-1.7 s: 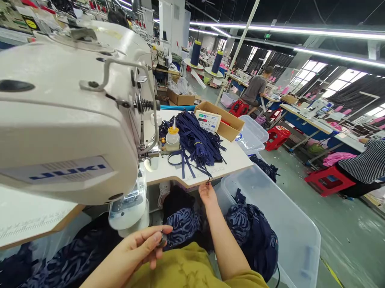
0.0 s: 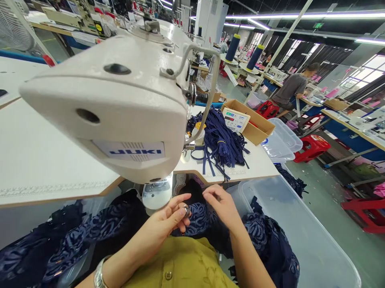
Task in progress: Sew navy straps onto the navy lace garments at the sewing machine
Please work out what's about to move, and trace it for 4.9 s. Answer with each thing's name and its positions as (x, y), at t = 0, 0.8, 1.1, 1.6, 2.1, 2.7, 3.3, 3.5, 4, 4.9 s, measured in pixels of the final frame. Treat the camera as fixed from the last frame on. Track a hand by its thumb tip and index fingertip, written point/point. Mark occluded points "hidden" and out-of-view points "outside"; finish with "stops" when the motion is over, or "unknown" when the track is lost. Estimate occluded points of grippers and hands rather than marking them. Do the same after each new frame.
small metal bobbin case: (186, 210) (185, 212) (181, 213) (182, 213) (183, 213) (183, 214) (184, 214) (184, 214) (185, 215) (169, 216)
left hand: (184, 208)/(189, 197) (186, 212)/(186, 212) (180, 206)/(185, 213) (182, 208)/(185, 212) (182, 208)/(185, 212) (182, 210)/(185, 211) (183, 211)/(186, 213) (183, 210)/(185, 213) (186, 213)/(187, 213) (172, 222)/(176, 213)
right hand: (205, 195)/(203, 195) (189, 206)/(189, 213) (186, 208)/(188, 214) (186, 207)/(188, 214) (186, 208)/(187, 215) (187, 209)/(188, 216) (188, 209)/(189, 217) (187, 209)/(189, 217) (188, 211)/(189, 217) (193, 208)/(191, 211)

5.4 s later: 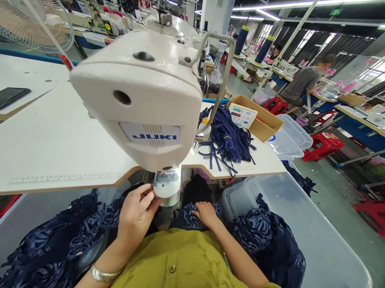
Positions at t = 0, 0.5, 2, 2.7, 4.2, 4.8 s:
navy lace garment: (191, 217) (200, 203) (204, 206) (194, 212) (190, 212) (182, 212)
left hand: (158, 197)/(158, 192) (158, 187)/(155, 187) (164, 233)/(171, 215) (160, 240)/(168, 220) (159, 234)/(167, 219) (147, 231)/(161, 228)
right hand: (192, 212)/(194, 210) (209, 205)/(205, 203) (235, 198)/(229, 195) (232, 200)/(226, 198) (228, 198)/(223, 196) (218, 200)/(214, 201)

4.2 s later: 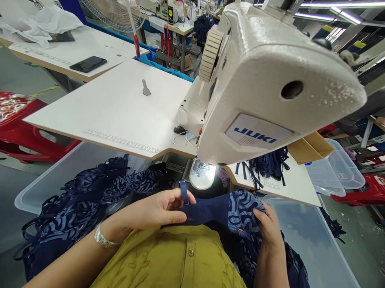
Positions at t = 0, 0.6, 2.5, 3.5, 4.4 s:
navy lace garment: (230, 212) (222, 210) (181, 196) (210, 187) (213, 187)
left hand: (189, 218)/(195, 207) (179, 210)/(191, 213) (156, 178)/(169, 176) (204, 183)/(209, 172) (208, 183)/(209, 171)
right hand: (252, 209)/(246, 204) (241, 207)/(235, 206) (212, 186)/(205, 186) (215, 163)/(210, 163) (216, 162)/(209, 161)

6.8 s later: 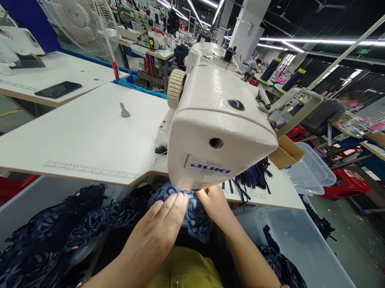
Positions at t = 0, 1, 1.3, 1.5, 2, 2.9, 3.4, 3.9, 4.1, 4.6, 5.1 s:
navy lace garment: (192, 214) (195, 214) (195, 215) (195, 215) (195, 215) (176, 260) (146, 234) (175, 215) (188, 224) (192, 220) (192, 220)
left hand: (172, 218)/(187, 202) (174, 214)/(189, 200) (175, 213)/(189, 199) (172, 214)/(186, 199) (172, 213)/(188, 200) (175, 239)/(190, 230) (157, 228)/(161, 215) (139, 218)/(143, 198) (178, 235)/(195, 218) (174, 223)/(195, 206) (175, 215)/(191, 199)
right hand: (200, 187)/(200, 189) (201, 185)/(197, 184) (200, 185)/(197, 185) (198, 185)/(194, 186) (201, 185)/(199, 187) (197, 232)/(191, 218) (191, 216)/(191, 216) (193, 199)/(200, 202) (194, 200)/(199, 198) (197, 190)/(198, 190) (200, 186)/(197, 186)

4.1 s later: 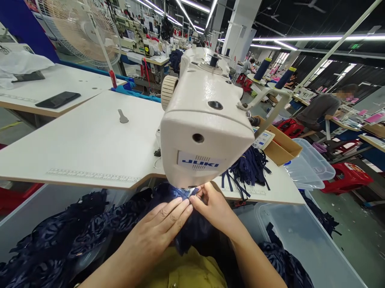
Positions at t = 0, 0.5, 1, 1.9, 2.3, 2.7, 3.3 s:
left hand: (179, 233)/(194, 216) (174, 221)/(194, 204) (175, 214)/(190, 198) (176, 212)/(188, 198) (176, 210)/(189, 196) (177, 211)/(189, 196) (172, 210)/(186, 196)
right hand: (193, 199)/(198, 196) (196, 189)/(197, 189) (198, 185)/(195, 185) (198, 186)/(194, 183) (197, 185)/(194, 183) (198, 185)/(194, 184) (197, 186)/(195, 188)

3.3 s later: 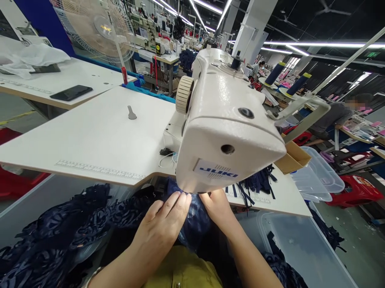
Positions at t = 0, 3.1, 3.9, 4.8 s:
navy lace garment: (194, 220) (196, 226) (183, 232) (181, 229)
navy strap: hidden (243, 172) (207, 190) (208, 188)
left hand: (178, 213)/(191, 199) (191, 225)/(193, 203) (184, 218)/(195, 209) (183, 215)/(197, 209)
right hand: (203, 189)/(200, 191) (237, 185)/(232, 191) (201, 194)/(201, 192) (200, 193)/(201, 192)

